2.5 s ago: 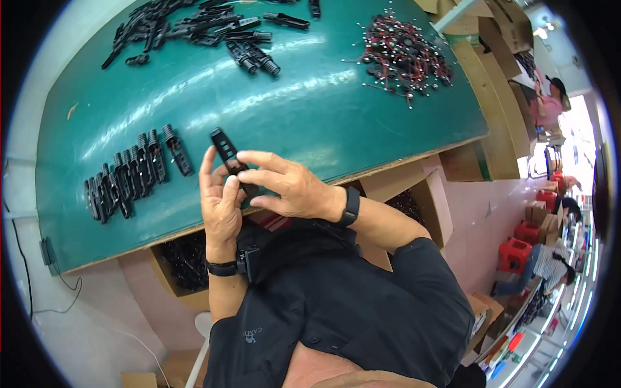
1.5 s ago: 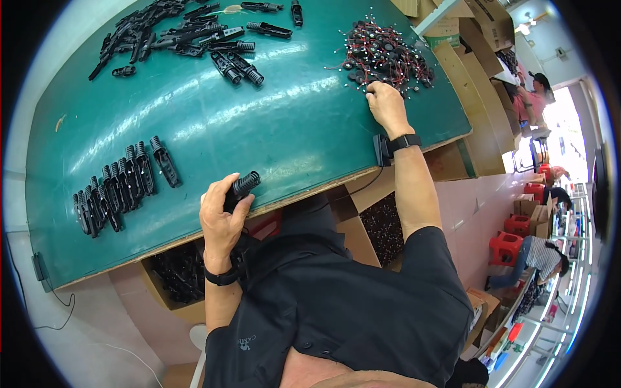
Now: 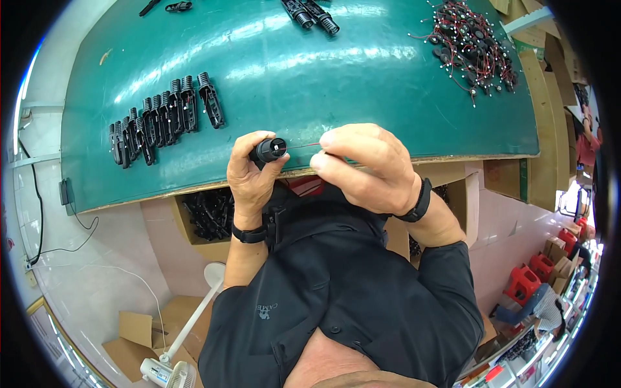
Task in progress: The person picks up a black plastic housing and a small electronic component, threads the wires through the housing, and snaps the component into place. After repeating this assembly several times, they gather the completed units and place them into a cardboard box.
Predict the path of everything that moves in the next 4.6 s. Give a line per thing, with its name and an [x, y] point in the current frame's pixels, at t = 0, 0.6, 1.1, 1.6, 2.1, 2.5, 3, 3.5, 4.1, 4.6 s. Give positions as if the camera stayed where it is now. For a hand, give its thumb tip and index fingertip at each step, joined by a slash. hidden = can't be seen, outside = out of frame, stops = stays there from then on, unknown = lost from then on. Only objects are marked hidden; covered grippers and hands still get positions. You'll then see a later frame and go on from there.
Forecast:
black plastic housing: [267, 151] [267, 157] [271, 156] [290, 148] [297, 147] [296, 147] [292, 144] [295, 146] [298, 148] [302, 146]
small component with red wires: [315, 145] [298, 157] [291, 152] [316, 135] [324, 135] [324, 133] [316, 130] hidden hidden hidden
left hand: [289, 157]/[265, 133] [289, 163]/[261, 141] [292, 161]/[269, 139] [303, 158]/[284, 134] [306, 160]/[291, 136] [307, 158]/[290, 136] [304, 154]/[286, 133] [302, 155]/[287, 134] [303, 156]/[293, 137] [307, 154]/[296, 134]
right hand: [323, 162]/[318, 161] [310, 178]/[304, 173] [309, 170]/[298, 166] [321, 147]/[315, 129] [323, 147]/[318, 127] [321, 148]/[317, 125] [310, 169]/[316, 118] [312, 170]/[325, 104] [286, 169]/[312, 81] [285, 167]/[308, 81]

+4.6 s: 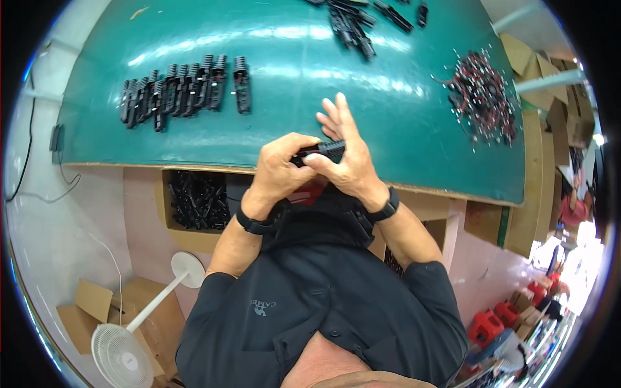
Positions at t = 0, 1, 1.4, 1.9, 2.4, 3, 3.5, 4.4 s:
black plastic housing: [318, 152] [256, 80] hidden hidden hidden hidden hidden hidden
bunch of assembled black housings: [213, 86] [217, 81] [212, 106] [169, 198] hidden hidden hidden hidden
bunch of assembled black housings: [151, 100] [151, 100] [151, 100] [151, 100] [151, 100] [159, 98] [133, 176] hidden
left hand: [319, 161]/[315, 139] [232, 102]/[213, 85] [246, 136]/[226, 123] [197, 207]/[187, 207] [159, 183]/[149, 180] [157, 103]/[140, 96] [144, 184]/[128, 183] [214, 194]/[209, 191]
right hand: [301, 167]/[339, 95] [251, 83]/[264, 52] [237, 114]/[244, 79] [182, 212]/[174, 181] [181, 207]/[170, 180] [175, 111]/[181, 79] [160, 186]/[143, 162] [210, 215]/[191, 192]

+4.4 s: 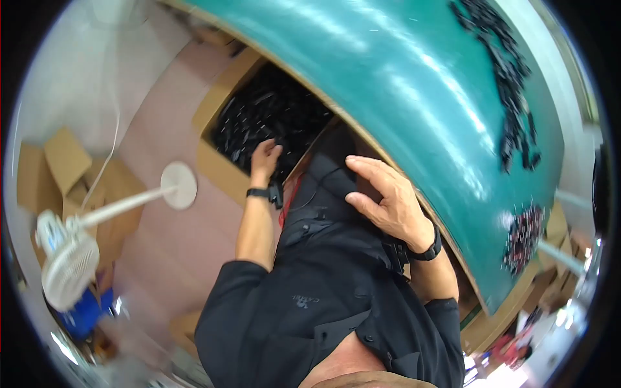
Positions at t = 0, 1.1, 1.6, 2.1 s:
left hand: [279, 147]/[273, 140] [348, 184]/[352, 170] [319, 154]/[309, 142] [337, 174]/[334, 159]
right hand: [351, 197]/[351, 162] [565, 260]/[573, 234] [538, 211]/[540, 200] [493, 143]/[503, 140]

